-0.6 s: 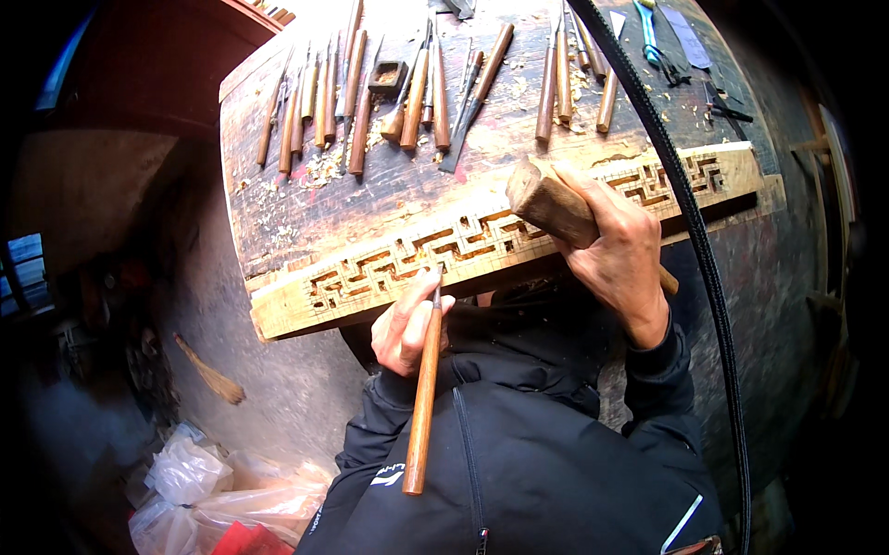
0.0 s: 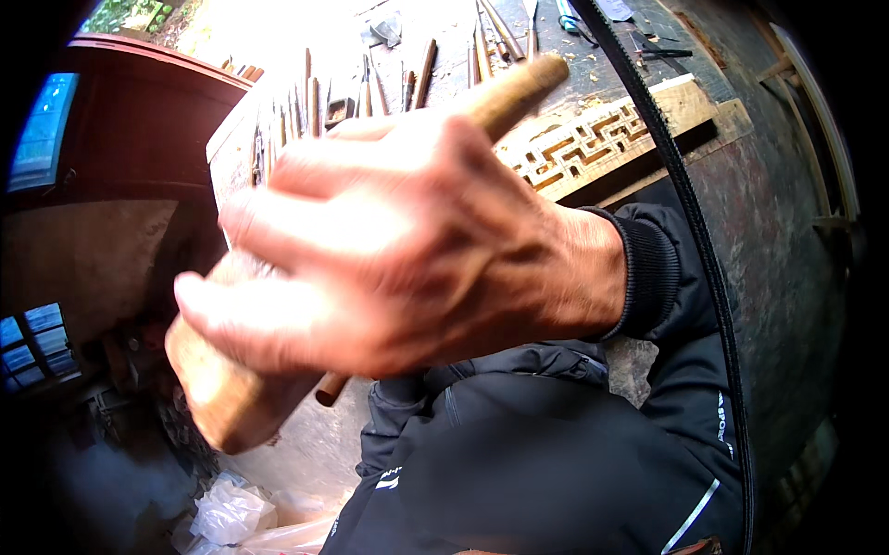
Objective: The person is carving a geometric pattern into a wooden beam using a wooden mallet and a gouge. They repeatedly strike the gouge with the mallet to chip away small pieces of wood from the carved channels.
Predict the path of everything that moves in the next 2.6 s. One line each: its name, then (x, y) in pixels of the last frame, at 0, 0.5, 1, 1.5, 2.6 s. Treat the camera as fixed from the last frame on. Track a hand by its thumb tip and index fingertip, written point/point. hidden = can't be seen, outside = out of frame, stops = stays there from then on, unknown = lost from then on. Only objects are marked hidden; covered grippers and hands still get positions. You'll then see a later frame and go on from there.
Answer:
wooden mallet: (243, 377) (267, 368) (227, 352) (227, 289) (211, 291)
wooden-handled gouge: (333, 384) (322, 362) (310, 340) (299, 316) hidden
left hand: (424, 295)/(398, 281) (418, 291)/(390, 276) (413, 293)/(384, 277) (382, 289)/(341, 282) (409, 292)/(364, 271)
right hand: (299, 287)/(282, 263) (561, 260)/(311, 155) (252, 248)/(201, 233) (272, 231)/(259, 204) (293, 261)/(269, 244)

